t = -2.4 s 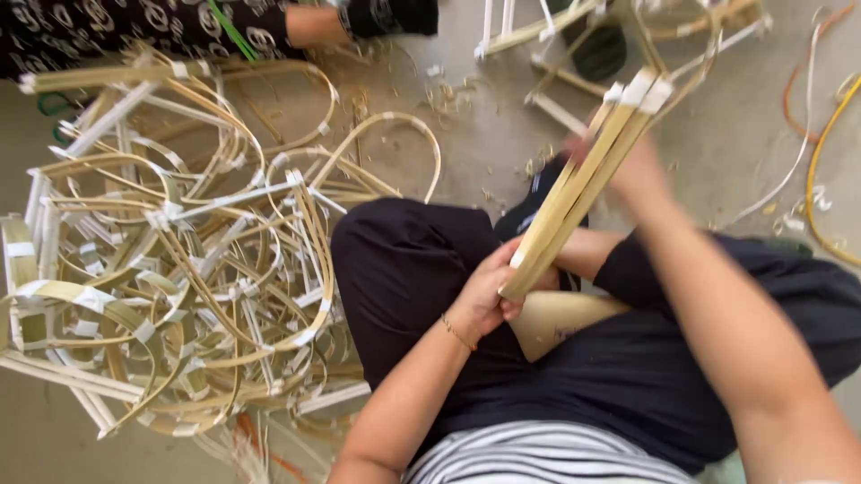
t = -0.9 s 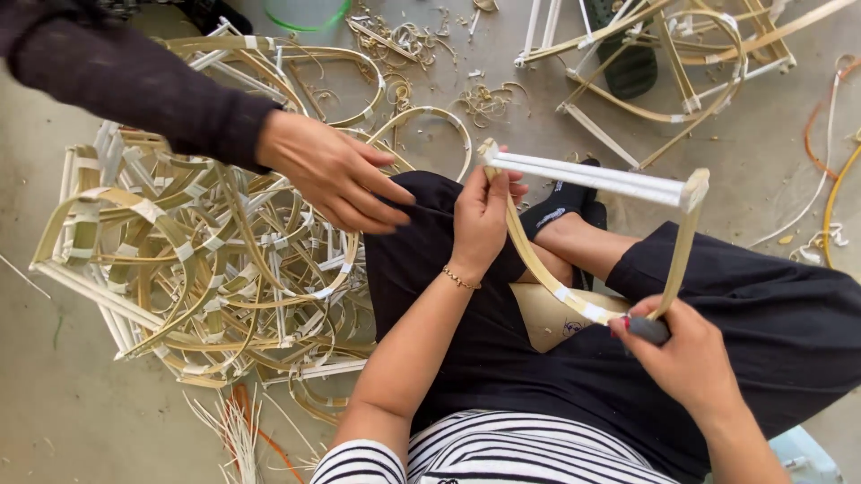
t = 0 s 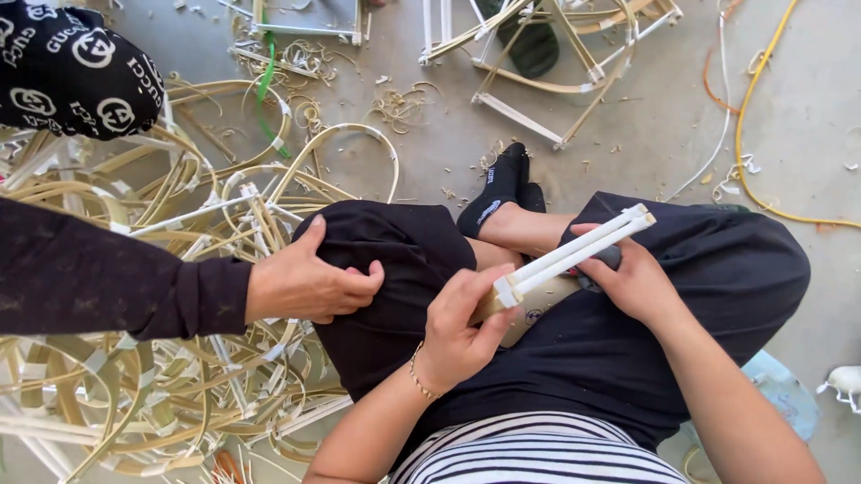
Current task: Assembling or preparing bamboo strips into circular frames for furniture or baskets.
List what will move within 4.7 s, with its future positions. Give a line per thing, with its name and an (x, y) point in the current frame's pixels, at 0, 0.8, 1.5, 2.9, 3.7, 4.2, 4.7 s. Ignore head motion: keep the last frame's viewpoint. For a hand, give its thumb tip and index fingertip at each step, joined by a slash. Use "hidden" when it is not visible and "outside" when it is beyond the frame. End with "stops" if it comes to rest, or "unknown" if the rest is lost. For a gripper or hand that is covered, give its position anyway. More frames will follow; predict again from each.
U-shaped bamboo frame with white crossbar: (558, 269) (553, 274) (540, 300) (474, 254) (388, 240) (401, 318) (460, 338)
grey scouring pad: (601, 259) (580, 239) (539, 247) (537, 227) (765, 277) (680, 254) (680, 254)
red-handled pruning shears: hidden hidden hidden hidden hidden (644, 259) (657, 246)
left hand: (511, 302)/(504, 267) (473, 266)/(499, 237) (543, 213)/(555, 204) (501, 183)/(510, 192) (467, 182)/(480, 189) (474, 247)/(490, 253) (520, 268)/(532, 276)
right hand: (578, 261)/(576, 232) (576, 234)/(567, 228) (519, 245)/(513, 238) (517, 236)/(516, 226) (737, 279)/(763, 260) (649, 244)/(662, 241) (625, 271)/(669, 269)

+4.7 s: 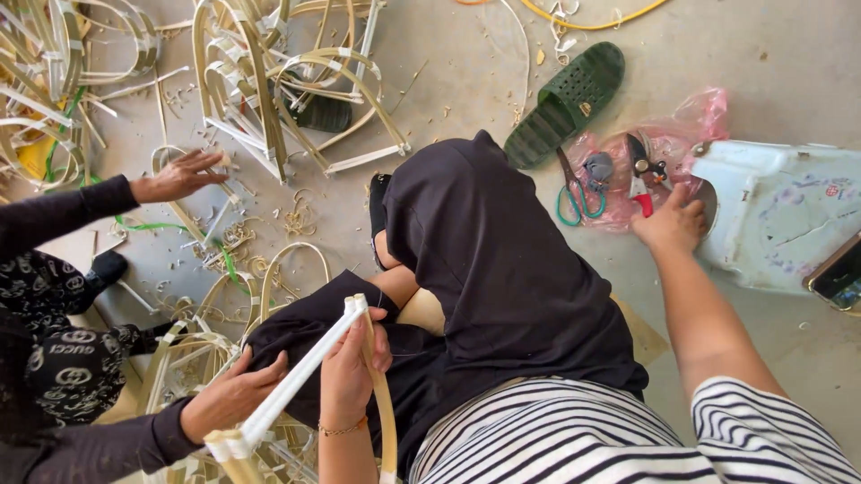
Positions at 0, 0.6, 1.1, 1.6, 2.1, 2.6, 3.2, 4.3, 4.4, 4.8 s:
U-shaped bamboo frame with white crossbar: (309, 397) (452, 412) (491, 417) (496, 415) (485, 416) (410, 355) (450, 389) (372, 30) stops
U-shaped bamboo frame with white crossbar: hidden hidden hidden hidden hidden hidden (305, 113) (305, 113) (305, 113) (286, 101)
red-handled pruning shears: (643, 175) (672, 198) (555, 321) (515, 378) (503, 366) (466, 300) (405, 285) (688, 192) (696, 190) hidden
left hand: (354, 317)/(380, 315) (407, 330)/(425, 317) (419, 357)/(437, 345) (420, 362)/(436, 342) (430, 361)/(444, 344) (293, 330)/(289, 301) (394, 351)/(407, 331) (291, 247)/(266, 231) (329, 201)/(319, 191) (302, 153)/(292, 143)
right hand: (629, 220)/(682, 186) (653, 268)/(648, 236) (542, 399)/(535, 361) (549, 428)/(507, 338) (543, 404)/(507, 329) (471, 364)/(455, 311) (443, 345)/(410, 286) (667, 216)/(714, 207) (680, 219)/(716, 217) (645, 154)/(672, 133)

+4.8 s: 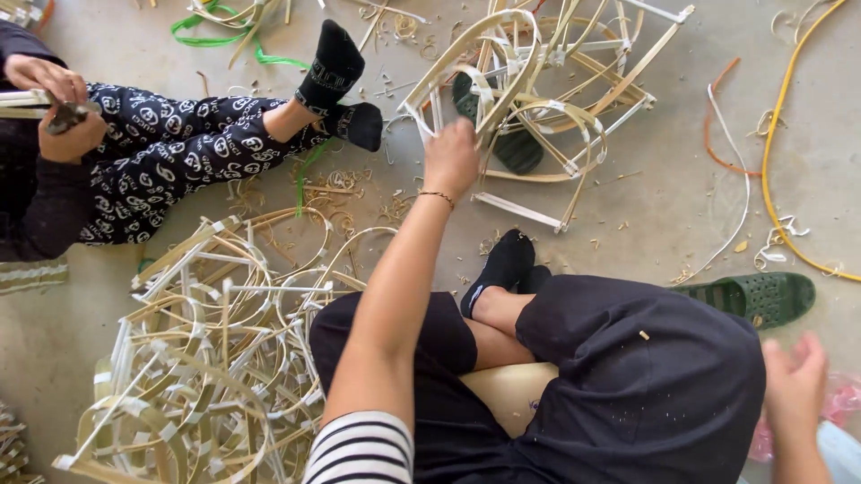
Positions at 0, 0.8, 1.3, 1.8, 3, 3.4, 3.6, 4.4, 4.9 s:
U-shaped bamboo frame with white crossbar: (471, 83) (629, 328) (486, 350) (507, 343) (441, 265) (499, 267) (501, 269) (568, 270) (571, 280)
grey scouring pad: hidden hidden hidden hidden (725, 330) (672, 318) (642, 312) (495, 281) (502, 283)
left hand: (470, 149)/(466, 134) outside/(337, 436) (422, 381)/(430, 343) (435, 368)/(443, 336) (496, 373)/(514, 349) (511, 372)/(524, 343) (486, 381)/(503, 350) (492, 358)/(496, 318) (495, 363)/(498, 321)
right hand: (769, 344)/(802, 339) (611, 379)/(592, 373) outside outside/(547, 480) (710, 331)/(739, 328) (718, 319)/(719, 316) (742, 346)/(751, 334) (497, 269)/(511, 264) (507, 276)/(515, 266)

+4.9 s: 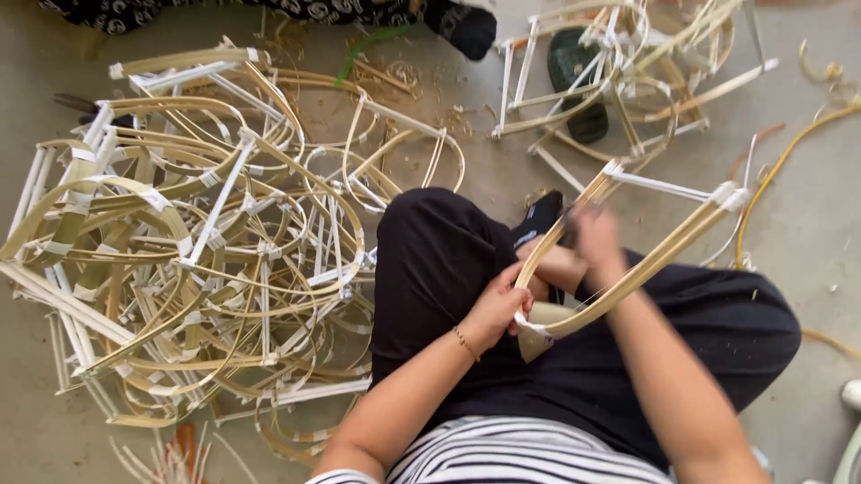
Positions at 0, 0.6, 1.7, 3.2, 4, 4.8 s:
U-shaped bamboo frame with white crossbar: (619, 249) (619, 253) (605, 207) (229, 167) stops
U-shaped bamboo frame with white crossbar: hidden hidden hidden (606, 88) (589, 86) (660, 340)
grey scouring pad: (573, 226) (600, 203) (585, 289) hidden (641, 369) hidden
left hand: (527, 295)/(535, 261) (528, 299)/(539, 263) (529, 274)/(521, 239) (198, 242)/(148, 211) (571, 131)/(566, 125) (585, 303)/(570, 224)
right hand: (560, 224)/(566, 220) (592, 215)/(583, 211) (583, 284)/(567, 277) unknown

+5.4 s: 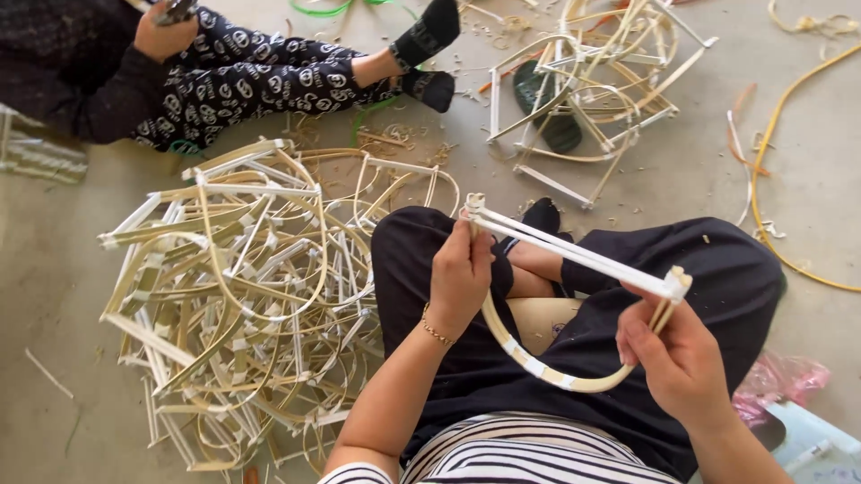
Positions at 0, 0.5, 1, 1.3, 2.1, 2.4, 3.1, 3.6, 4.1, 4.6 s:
U-shaped bamboo frame with white crossbar: (572, 296) (510, 297) (452, 330) (446, 333) (444, 334) (441, 329) (453, 328) (465, 326) stops
thin white binding strip: hidden hidden (534, 295) (557, 303) (540, 297) (534, 287) (525, 317) (523, 319) (535, 302) (529, 296)
left hand: (484, 231)/(477, 213) (461, 226)/(468, 216) (502, 302)/(525, 285) (522, 324)/(522, 297) (522, 317)/(519, 297) (504, 300)/(513, 284) (507, 304)/(524, 293) stops
right hand: (634, 324)/(626, 286) (618, 341)/(605, 308) (548, 305)/(549, 292) (573, 308)/(579, 301) (551, 302)/(536, 285) (556, 291)/(549, 278) (532, 340)/(536, 340) (530, 343)/(532, 342) (546, 313)/(539, 305) (543, 309)/(543, 298)

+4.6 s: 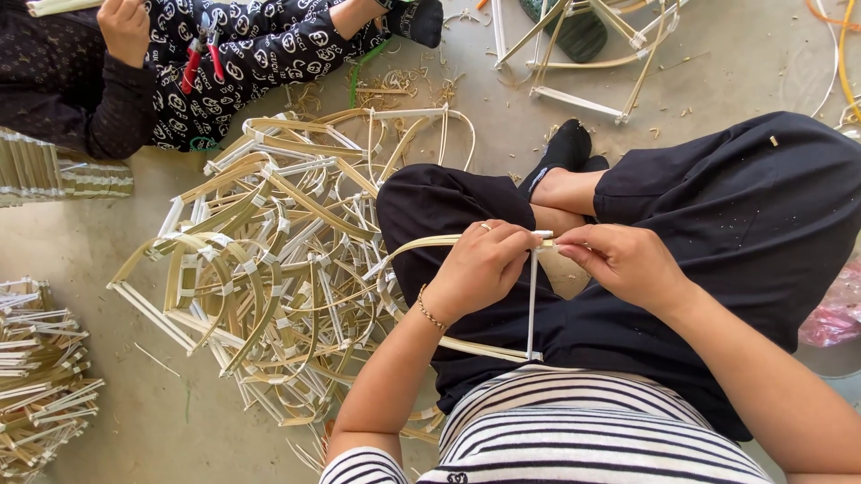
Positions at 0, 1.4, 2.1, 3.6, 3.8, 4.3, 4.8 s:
thin white binding strip: (545, 239) (535, 194) (512, 228) (555, 311) (551, 324) (548, 314) (549, 301)
left hand: (524, 254)/(537, 241) (530, 255)/(532, 248) (537, 240)/(539, 234) (519, 267)/(532, 255) (512, 265)/(519, 252) (534, 256)/(531, 249) (540, 258)/(528, 237)
right hand: (563, 252)/(561, 239) (548, 220)/(543, 219) (517, 256)/(548, 229) (564, 305)/(543, 286) (563, 313)/(543, 294) (564, 309)/(544, 284) (573, 299)/(552, 269)

